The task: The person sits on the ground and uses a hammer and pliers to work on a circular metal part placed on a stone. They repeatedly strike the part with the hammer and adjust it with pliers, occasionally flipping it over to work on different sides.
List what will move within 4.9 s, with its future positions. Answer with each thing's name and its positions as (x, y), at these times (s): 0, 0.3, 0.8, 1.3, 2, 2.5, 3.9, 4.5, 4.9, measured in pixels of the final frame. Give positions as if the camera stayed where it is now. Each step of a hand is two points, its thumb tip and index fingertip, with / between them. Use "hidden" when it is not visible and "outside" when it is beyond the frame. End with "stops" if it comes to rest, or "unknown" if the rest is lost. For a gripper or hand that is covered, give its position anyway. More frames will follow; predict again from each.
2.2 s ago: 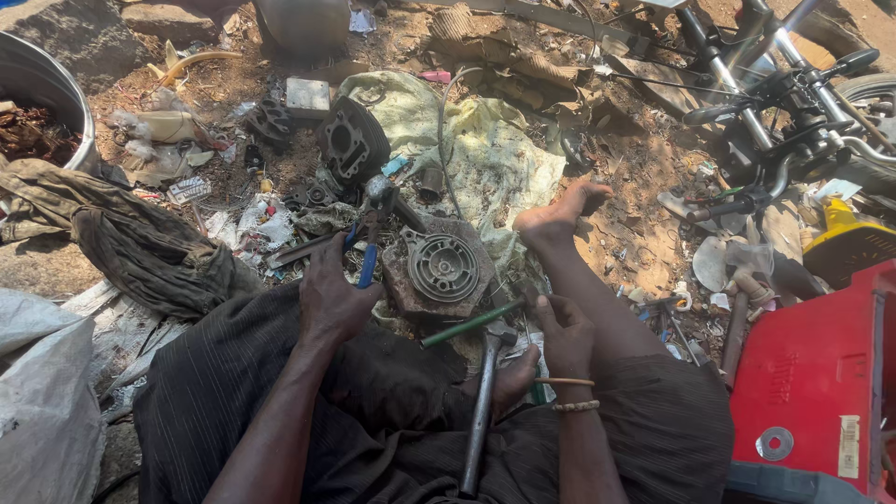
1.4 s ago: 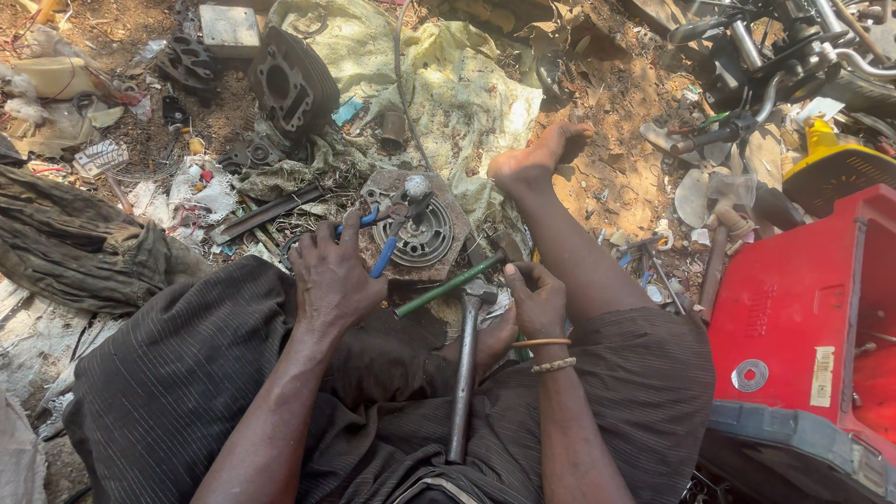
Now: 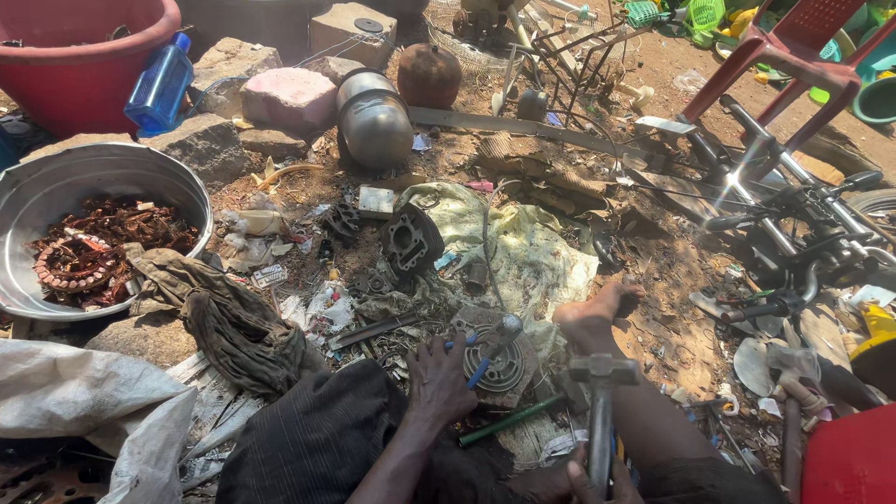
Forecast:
blue-handled pliers: (477, 353) (470, 349) (472, 358) (475, 356) (473, 353) (464, 357) (466, 355) (461, 362) (465, 355)
steel-handled hammer: (601, 417) (579, 346) (540, 364) (540, 469) (530, 463) (522, 447) (545, 483) (534, 367) (544, 373)
left hand: (468, 385)/(459, 338) (459, 381)/(452, 331) (459, 388)/(457, 334) (458, 389)/(458, 338) (451, 386)/(455, 333) (447, 392)/(449, 336) (459, 386)/(451, 330) (444, 388)/(451, 332) (446, 391)/(448, 333)
right hand: (537, 304)/(539, 301) (552, 394)/(558, 383) (532, 406)/(549, 373) (601, 295)/(611, 301) (606, 277)/(613, 299) (609, 284)/(611, 301) (536, 466)/(541, 461) (525, 388)/(542, 354) (535, 402)/(546, 396)

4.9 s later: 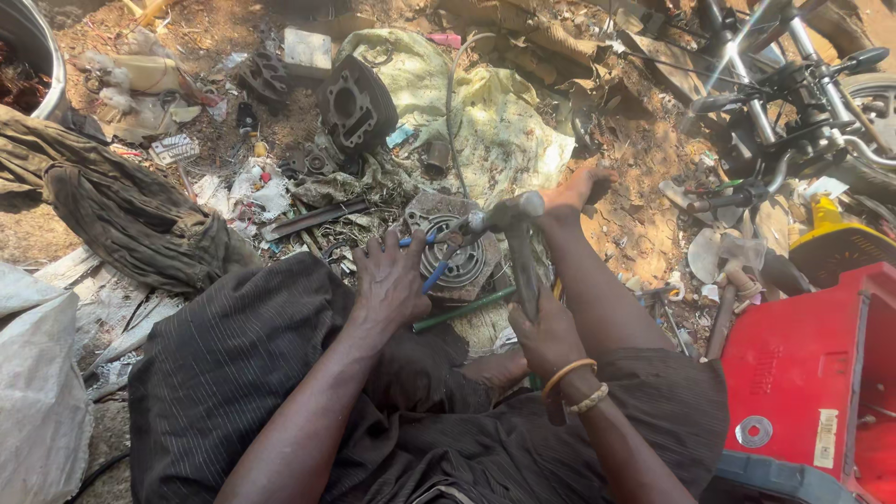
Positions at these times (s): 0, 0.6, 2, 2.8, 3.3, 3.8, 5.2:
blue-handled pliers: (435, 255) (438, 265) (421, 262) (413, 260) (414, 258) (428, 261) (427, 253)
steel-handled hammer: (525, 277) (508, 267) (622, 264) (481, 338) (495, 321) (496, 322) hidden
metal chisel punch: (470, 228) (470, 232) (456, 233) (445, 224) (447, 225) (465, 233) (461, 220)
left hand: (414, 293)/(416, 231) (419, 300)/(424, 234) (396, 307)/(398, 248) (397, 307)/(392, 241) (392, 304)/(394, 235) (398, 303)/(408, 241) (406, 294)/(402, 236)
right hand: (511, 305)/(521, 298) (494, 295)/(507, 279) (563, 311)/(578, 325) (456, 353)/(466, 360) (471, 337)/(478, 345) (470, 338)/(478, 346) (584, 168)/(589, 188)

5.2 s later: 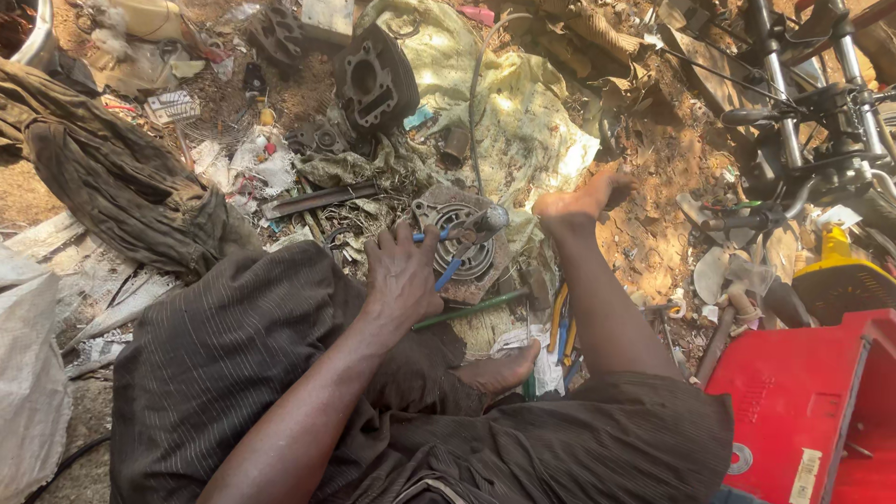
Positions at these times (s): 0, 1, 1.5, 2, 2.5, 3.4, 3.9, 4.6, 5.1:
blue-handled pliers: (448, 252) (459, 262) (448, 264) (448, 268) (461, 252) (446, 254) (433, 258) (432, 260) (430, 240)
steel-handled hammer: hidden (530, 323) (562, 285) (544, 269) (528, 254) (521, 347) (469, 355) (482, 323) (560, 281)
metal chisel punch: (487, 223) (504, 238) (484, 240) (482, 248) (493, 231) (486, 218) (469, 223) (470, 223) (468, 203)
left hand: (420, 292)/(424, 231) (419, 291)/(436, 239) (427, 299)/(430, 234) (436, 313)/(435, 242) (437, 310)/(438, 236) (426, 297)/(427, 233) (411, 293)/(414, 234) (413, 306)/(407, 227) (414, 292)/(408, 224)
right hand: (621, 182)/(620, 201) (499, 339)/(510, 350) (521, 322)/(528, 317) (610, 241)/(606, 256) (528, 228)/(538, 245) (495, 358)/(498, 364) (447, 363)/(458, 379) (449, 210)/(461, 217) (505, 275)/(514, 270)

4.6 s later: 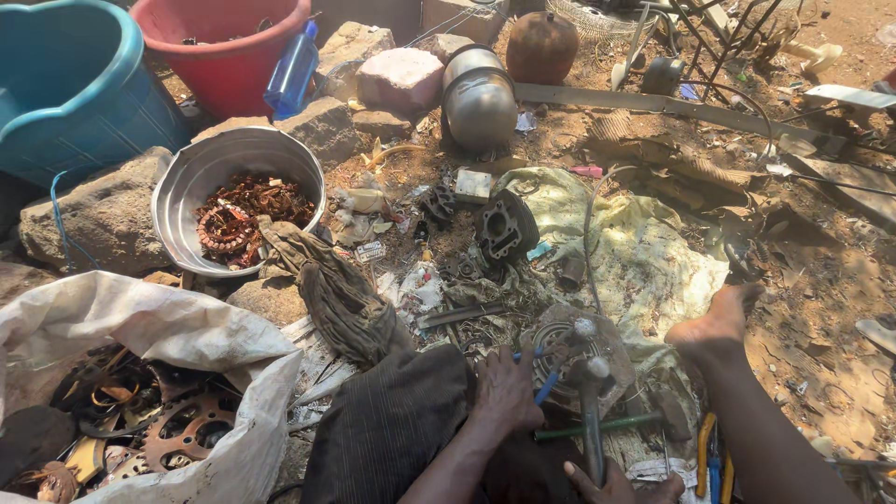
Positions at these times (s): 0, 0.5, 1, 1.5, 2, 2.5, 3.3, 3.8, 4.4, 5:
steel-handled hammer: (592, 427) (584, 402) (598, 352) (877, 486) (552, 385) (615, 421) (586, 400) (650, 401) (736, 403) (628, 426)
left hand: (530, 412)/(522, 338) (531, 399)/(523, 336) (527, 406)/(523, 346) (531, 416)/(525, 354) (534, 402)/(522, 341) (518, 410)/(519, 350) (536, 413)/(526, 359) (529, 412)/(524, 355) (537, 414)/(522, 351) (532, 413)/(535, 360)
right hand: (554, 321)/(566, 328) (604, 376)/(617, 375) (632, 405)/(643, 411) (709, 305)/(702, 322) (625, 430)/(641, 440) (639, 488)/(651, 500) (598, 451)/(621, 472) (739, 291)/(749, 305) (735, 455)/(742, 476) (614, 498)/outside

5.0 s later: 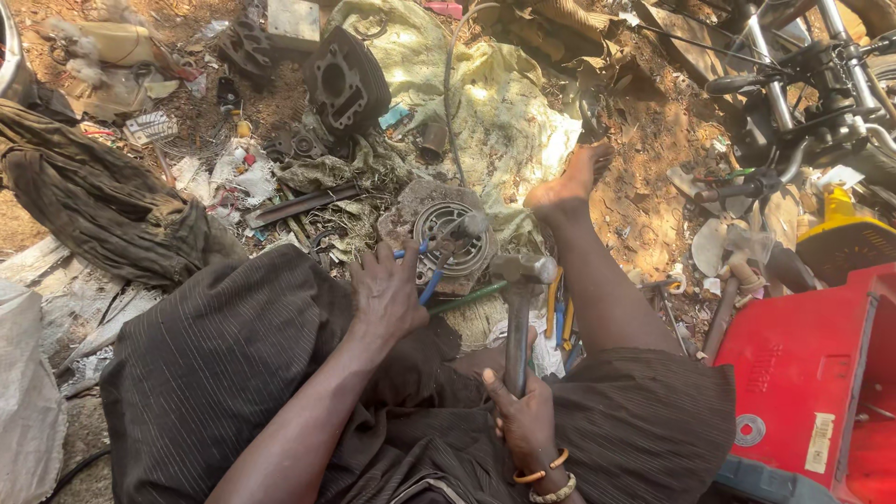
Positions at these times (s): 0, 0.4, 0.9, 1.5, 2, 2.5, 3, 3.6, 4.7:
blue-handled pliers: (428, 265) (431, 269) (436, 264) (410, 273) (383, 217) (426, 240) (436, 231) (465, 287) (481, 323)
steel-handled hammer: (518, 336) (479, 335) (546, 345) (648, 360) (498, 380) (479, 383) stops
metal chisel punch: (466, 230) (461, 242) (464, 230) (432, 254) (437, 249) (437, 249) (479, 257) (540, 256) (535, 302)
left hand: (406, 302)/(408, 247) (419, 312)/(408, 247) (413, 297)/(407, 244) (392, 300)/(387, 267) (391, 259)/(371, 245) (434, 249)/(425, 255) (447, 271)/(446, 255) (445, 325)/(449, 303) (449, 363)/(462, 299)
right hand: (486, 372)/(495, 383) (475, 334)/(493, 347) (589, 160)/(594, 180) (583, 350)/(594, 360) (481, 394)/(491, 400) (447, 301)/(472, 272) (560, 238)/(552, 203) (543, 255)/(542, 236) (578, 154)/(556, 171)

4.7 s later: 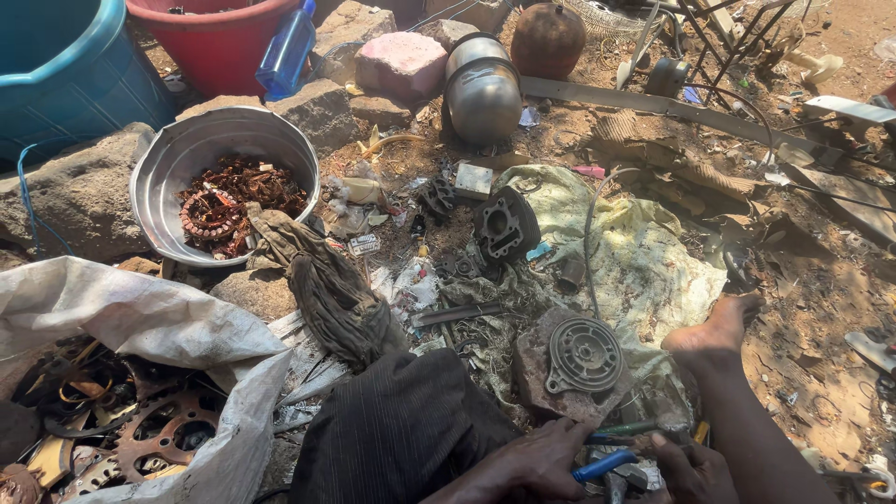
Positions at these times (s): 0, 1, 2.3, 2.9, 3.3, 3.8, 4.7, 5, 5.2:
blue-handled pliers: (610, 455) (582, 369) (566, 357) (560, 362) (554, 362) (560, 364) stops
steel-handled hammer: (626, 483) (626, 483) (659, 472) (648, 369) (693, 391) (832, 418) outside stops
metal chisel punch: (671, 438) (626, 335) (603, 337) (595, 340) (581, 346) (579, 336) (588, 323) stops
left hand: (576, 495)/(589, 427) (582, 413)/(552, 349) (539, 390)/(535, 334) (550, 403)/(532, 344) (530, 397)/(523, 342) (539, 391)/(527, 346) (540, 389)/(528, 337) (541, 389)/(530, 336) (537, 396)/(530, 338)
right hand: (709, 290)/(687, 304) (676, 461)/(701, 447) outside/(682, 481) (650, 414)/(665, 411) (659, 399)/(662, 397) (651, 362)/(660, 360) outside/(636, 502) (578, 393)/(630, 326) (566, 407)/(612, 358)

